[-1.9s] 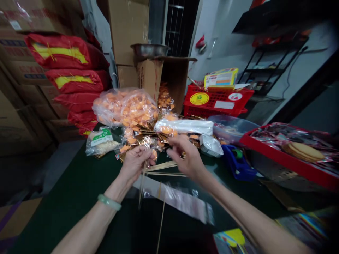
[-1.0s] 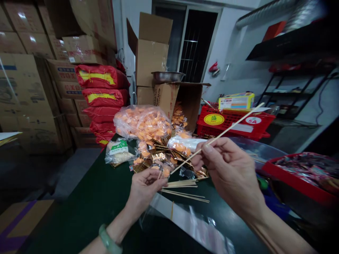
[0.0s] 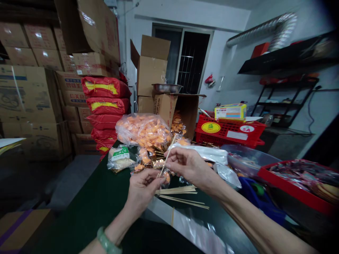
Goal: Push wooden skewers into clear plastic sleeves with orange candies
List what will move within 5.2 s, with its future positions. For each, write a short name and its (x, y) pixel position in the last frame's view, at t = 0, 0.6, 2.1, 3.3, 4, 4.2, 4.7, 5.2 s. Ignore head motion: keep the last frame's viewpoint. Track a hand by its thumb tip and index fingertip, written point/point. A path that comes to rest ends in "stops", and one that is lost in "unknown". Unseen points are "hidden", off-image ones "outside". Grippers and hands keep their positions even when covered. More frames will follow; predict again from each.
wooden skewer: (165, 162) (146, 196) (175, 189) (171, 211) (171, 212) (173, 204) (174, 210) (183, 196)
wooden skewer: (155, 191) (146, 198) (171, 190) (169, 215) (167, 215) (169, 206) (169, 212) (178, 199)
clear plastic sleeve: (154, 196) (147, 195) (172, 191) (168, 214) (166, 215) (168, 206) (169, 212) (177, 200)
left hand: (166, 180)/(164, 178) (148, 161)/(147, 155) (175, 158)/(176, 157) (171, 176)/(172, 180) (175, 180)/(175, 186) (174, 182)/(175, 181) (173, 171)/(172, 161) (182, 170)/(179, 183)
right hand: (165, 166)/(166, 162) (149, 153)/(152, 155) unknown

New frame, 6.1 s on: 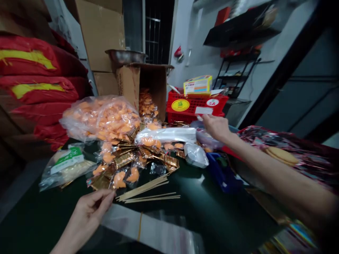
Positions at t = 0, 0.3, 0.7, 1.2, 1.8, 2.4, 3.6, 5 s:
banded stack of clear plastic sleeves: (151, 231) (151, 231) (151, 231) (151, 231) (151, 231) (147, 235) outside outside
pair of wooden skewers: hidden hidden (146, 188) (171, 158) (186, 182) outside (186, 214) (154, 201)
left hand: (116, 197)/(116, 203) (131, 197)/(135, 201) (125, 205)/(129, 209) (150, 189)/(151, 187) (175, 192)/(171, 201) (135, 245)/(141, 219) (134, 230)/(132, 238) (134, 232)/(131, 239)
right hand: (205, 119)/(205, 126) (165, 160)/(165, 164) (149, 185)/(151, 190) (166, 159)/(171, 166) (187, 175)/(185, 177) outside (196, 212)/(194, 213) (158, 182)/(162, 186)

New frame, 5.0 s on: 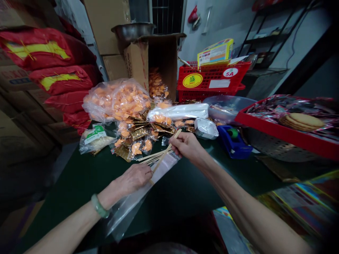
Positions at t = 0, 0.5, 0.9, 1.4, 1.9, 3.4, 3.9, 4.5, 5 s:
banded stack of clear plastic sleeves: (142, 189) (135, 195) (139, 183) (139, 204) (139, 191) stops
pair of wooden skewers: (165, 154) (143, 181) (158, 166) (164, 165) (158, 144) (101, 162) (111, 171) (118, 176) (116, 167)
clear plastic sleeve: (144, 185) (138, 190) (155, 171) (157, 174) (154, 153) (100, 162) (111, 169) (117, 177) (115, 168)
left hand: (151, 175)/(148, 181) (153, 166)/(153, 171) (152, 179)/(153, 168) (157, 196)/(149, 185) (144, 147)/(147, 138) (110, 132)/(110, 136) (110, 132)/(117, 136) (122, 145)/(130, 153) (114, 130)/(121, 127)
right hand: (168, 140)/(171, 144) (152, 161)/(154, 168) (161, 156)/(167, 162) (173, 144)/(178, 149) (161, 127)/(166, 132) (112, 123)/(113, 108) (113, 118)/(113, 119) (150, 122)/(150, 129) unknown

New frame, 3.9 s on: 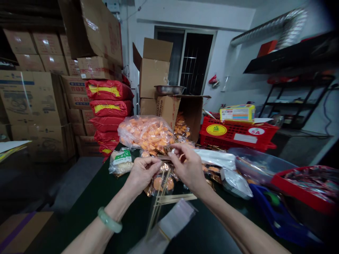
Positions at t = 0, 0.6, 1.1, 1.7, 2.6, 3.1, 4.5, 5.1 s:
pair of wooden skewers: (160, 198) (169, 205) (167, 196) (179, 226) (157, 226) (179, 211) hidden hidden
clear plastic sleeve: (160, 196) (168, 205) (166, 196) (177, 228) (156, 227) (177, 212) hidden hidden
left hand: (164, 164)/(165, 167) (174, 178)/(178, 186) (171, 164)/(171, 161) (183, 186)/(182, 184) (177, 183)/(173, 183) (181, 181)/(179, 171) (162, 188)/(162, 194) (174, 223)/(176, 229)
right hand: (168, 154)/(166, 153) (197, 164)/(195, 170) unknown

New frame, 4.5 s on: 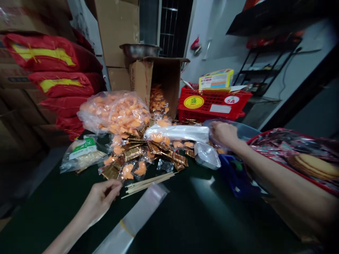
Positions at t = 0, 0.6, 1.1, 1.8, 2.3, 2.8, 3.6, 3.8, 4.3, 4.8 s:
banded stack of clear plastic sleeves: (130, 224) (124, 234) (124, 238) outside hidden hidden (116, 253) (116, 241) (121, 241) (121, 241)
pair of wooden skewers: hidden (147, 176) (185, 176) (188, 200) (181, 200) (177, 201) (138, 222) (148, 215) (175, 183) (112, 206)
clear plastic sleeve: hidden hidden hidden hidden hidden hidden (130, 233) (140, 224) (166, 198) (109, 222)
left hand: (122, 187)/(123, 193) (137, 223)/(139, 229) (148, 205)/(151, 209) (154, 211)/(152, 220) unknown
right hand: (207, 131)/(209, 130) (158, 173)/(160, 178) (180, 181)/(185, 186) (193, 197)/(187, 193) (180, 195)/(182, 196) (184, 195)/(183, 195) (145, 210)/(147, 205) (153, 202)/(155, 196) (180, 174)/(182, 165) (122, 181)/(128, 171)

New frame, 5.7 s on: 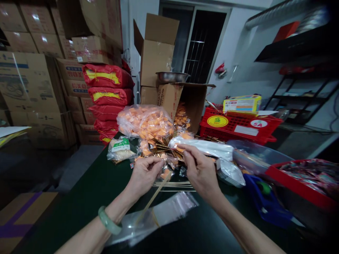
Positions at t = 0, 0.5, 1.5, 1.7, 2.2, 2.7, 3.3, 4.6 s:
pair of wooden skewers: (154, 198) (161, 204) (175, 198) (175, 220) (178, 225) (178, 222) (176, 216) hidden
clear plastic sleeve: (152, 198) (159, 205) (174, 198) (173, 219) (175, 224) (175, 224) (175, 218) hidden
left hand: (166, 162)/(168, 168) (173, 176)/(176, 188) (181, 166)/(184, 165) (187, 172)/(190, 173) (178, 181)/(181, 185) (173, 179)/(185, 187) (164, 167)/(166, 167) (168, 193)/(167, 200)
right hand: (179, 155)/(173, 151) (179, 173)/(175, 179) (235, 242)/(224, 222) (196, 191)/(193, 179) (192, 189)/(189, 192) (200, 183)/(187, 187) (190, 180)/(197, 173) (208, 168)/(207, 169)

